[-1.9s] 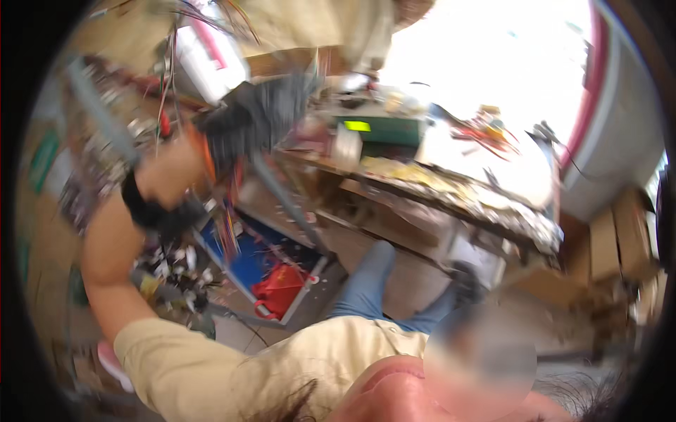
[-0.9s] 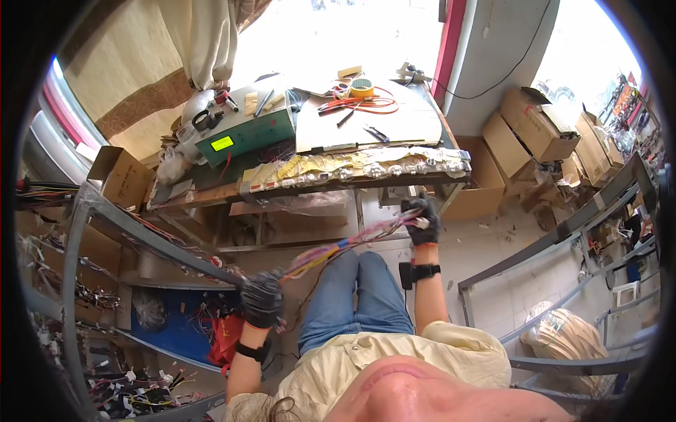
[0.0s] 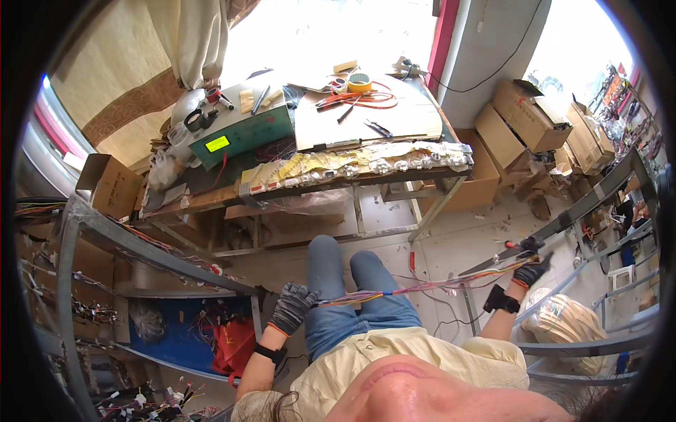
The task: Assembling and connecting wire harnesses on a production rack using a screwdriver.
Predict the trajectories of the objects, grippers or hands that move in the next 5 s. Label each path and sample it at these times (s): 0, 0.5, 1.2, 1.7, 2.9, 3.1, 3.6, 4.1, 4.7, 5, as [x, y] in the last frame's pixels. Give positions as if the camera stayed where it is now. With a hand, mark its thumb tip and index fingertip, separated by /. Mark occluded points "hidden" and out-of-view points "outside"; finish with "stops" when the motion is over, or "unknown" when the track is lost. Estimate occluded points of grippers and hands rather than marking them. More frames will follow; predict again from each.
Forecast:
multicolored wire harness: [391, 293] [374, 305] [311, 329] [269, 314] [284, 301] [282, 288] [285, 278] stops
left hand: [312, 305]/[316, 294] [305, 315]/[304, 315] [279, 304]/[267, 286] [266, 310]/[271, 305] [281, 291]/[285, 288] [288, 289]/[294, 283] [291, 278]/[302, 274] [291, 270]/[301, 266] [290, 269]/[299, 264] [288, 268]/[297, 261]
right hand: [552, 252]/[542, 239] [546, 252]/[552, 236] [316, 250]/[315, 237] [275, 224]/[269, 215] [291, 214]/[293, 208] [291, 226]/[295, 217] [281, 211]/[280, 205] [278, 199]/[279, 202] [283, 192]/[285, 198] [288, 206]/[281, 209]

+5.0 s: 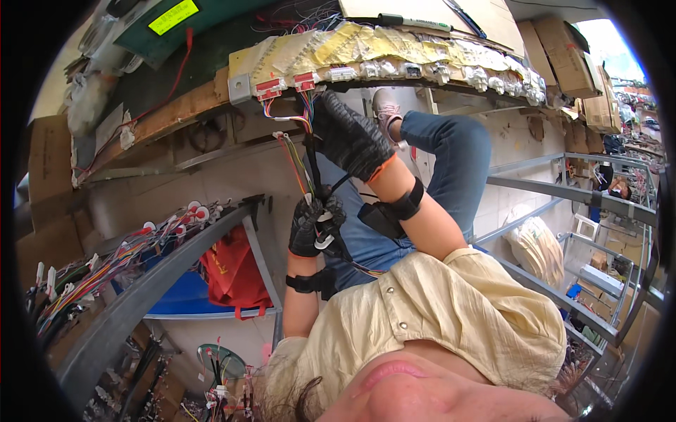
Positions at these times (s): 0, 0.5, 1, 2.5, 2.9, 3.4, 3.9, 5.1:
multicolored wire harness: [325, 222] [330, 218] [333, 215] [381, 203] [404, 188] [402, 184] [396, 167] [442, 183]
left hand: [318, 204]/[327, 190] [315, 193]/[326, 180] [317, 188]/[327, 174] [336, 193]/[355, 201] [390, 168]/[399, 180] [391, 167]/[389, 144] [328, 172]/[333, 152] [450, 203]/[443, 174]
right hand: [325, 116]/[303, 115] [318, 118]/[314, 103] [343, 98]/[334, 97] [359, 85]/[351, 92] [392, 117]/[384, 116] [405, 94]/[407, 88] [400, 83]/[406, 85] [469, 176]/[463, 175]

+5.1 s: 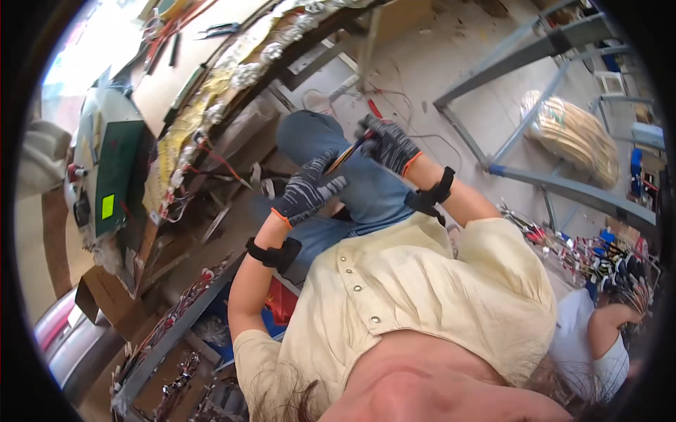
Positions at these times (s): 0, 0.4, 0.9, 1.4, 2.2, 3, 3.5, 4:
multicolored wire harness: [336, 164] [371, 190] [322, 192] [323, 194] [279, 148] [258, 131] [295, 150] [298, 158]
left hand: [346, 181]/[335, 154] [350, 232]/[350, 224] [324, 209]/[327, 206] [313, 205]/[311, 197] [245, 147]/[269, 141] [225, 125]/[255, 113] [325, 178]/[302, 148] [341, 161]/[342, 150]
right hand: [369, 134]/[363, 137] [415, 107]/[395, 107] [358, 204]/[359, 199] [384, 131]/[384, 136] [281, 103]/[285, 81] [318, 89]/[301, 104] [346, 159]/[336, 151] [394, 130]/[398, 129]

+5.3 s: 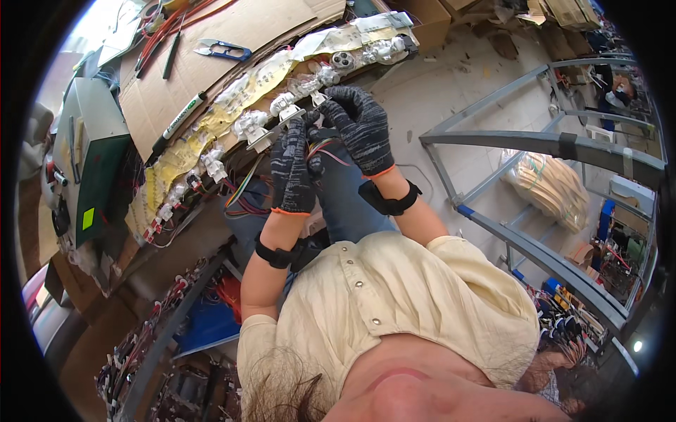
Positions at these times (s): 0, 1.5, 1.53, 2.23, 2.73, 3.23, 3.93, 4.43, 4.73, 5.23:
multicolored wire harness: [259, 179] [322, 132] [268, 207] [334, 181] [276, 157] [283, 158] [285, 154] [296, 155] stops
left hand: [295, 127]/[310, 118] [393, 356]/[415, 298] [489, 280]/[484, 244] [401, 196]/[390, 184] [419, 170]/[406, 172] [445, 171]/[445, 170] [395, 166]/[407, 156] [380, 169]/[382, 149] [374, 167]/[372, 144] [371, 164]/[369, 146]
right hand: [326, 107]/[327, 95] [382, 109]/[367, 111] [387, 112]/[372, 112] [352, 189]/[350, 181] [391, 166]/[382, 152] [322, 276]/[308, 269] [443, 99]/[433, 94] [444, 77]/[428, 71] [426, 72]/[415, 71] [415, 63]/[418, 57]

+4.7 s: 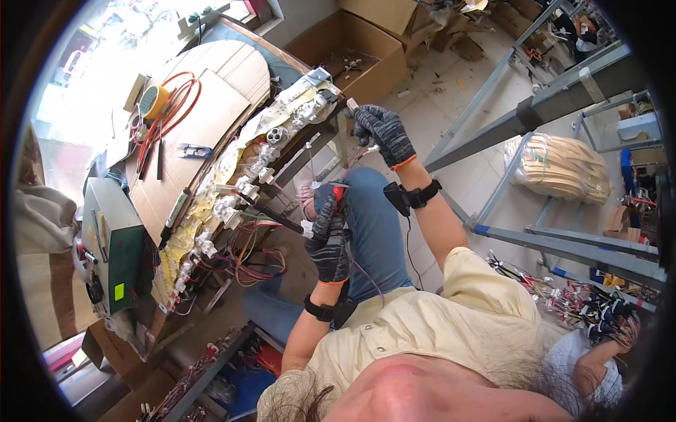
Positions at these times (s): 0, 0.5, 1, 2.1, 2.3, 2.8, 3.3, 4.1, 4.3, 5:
left hand: [342, 219]/[333, 199] [341, 217]/[334, 200] [337, 220]/[329, 201] [342, 218]/[331, 203] [343, 216]/[333, 197] [343, 214]/[333, 195] [343, 206]/[334, 187] [339, 199]/[325, 180] [341, 200]/[332, 184] [319, 226]/[317, 219]
right hand: [359, 113]/[351, 116] [346, 110]/[348, 102] [342, 110]/[347, 106] [324, 134]/[320, 135] [323, 128]/[321, 134] [324, 128]/[322, 134] [322, 134]/[321, 135] [314, 130]/[316, 133] [312, 131]/[314, 133] [341, 159]/[340, 152]

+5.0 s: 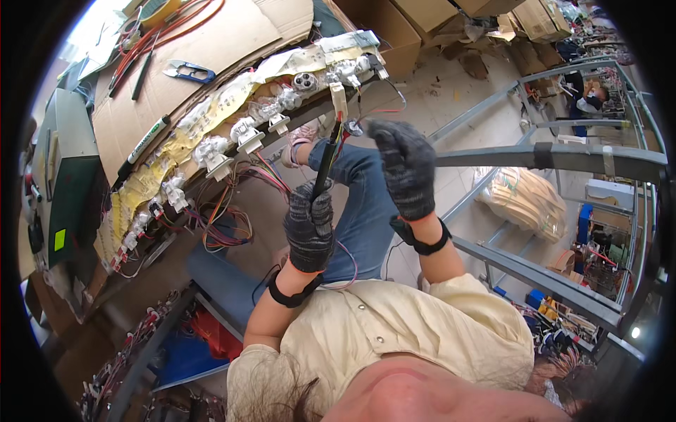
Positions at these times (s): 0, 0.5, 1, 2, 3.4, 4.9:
multicolored wire harness: [254, 185] [240, 177] [242, 179] [245, 178] [244, 226] [212, 211]
left hand: [321, 197]/[320, 188] [323, 181]/[325, 178] [325, 184]/[317, 160] [324, 163]/[338, 152] [176, 220]/[171, 215] [139, 241]/[130, 235]
right hand: [379, 133]/[378, 126] [324, 119]/[309, 112] [307, 119]/[305, 126] [330, 96]/[317, 69] [334, 66]/[331, 51] [350, 77]/[337, 47]

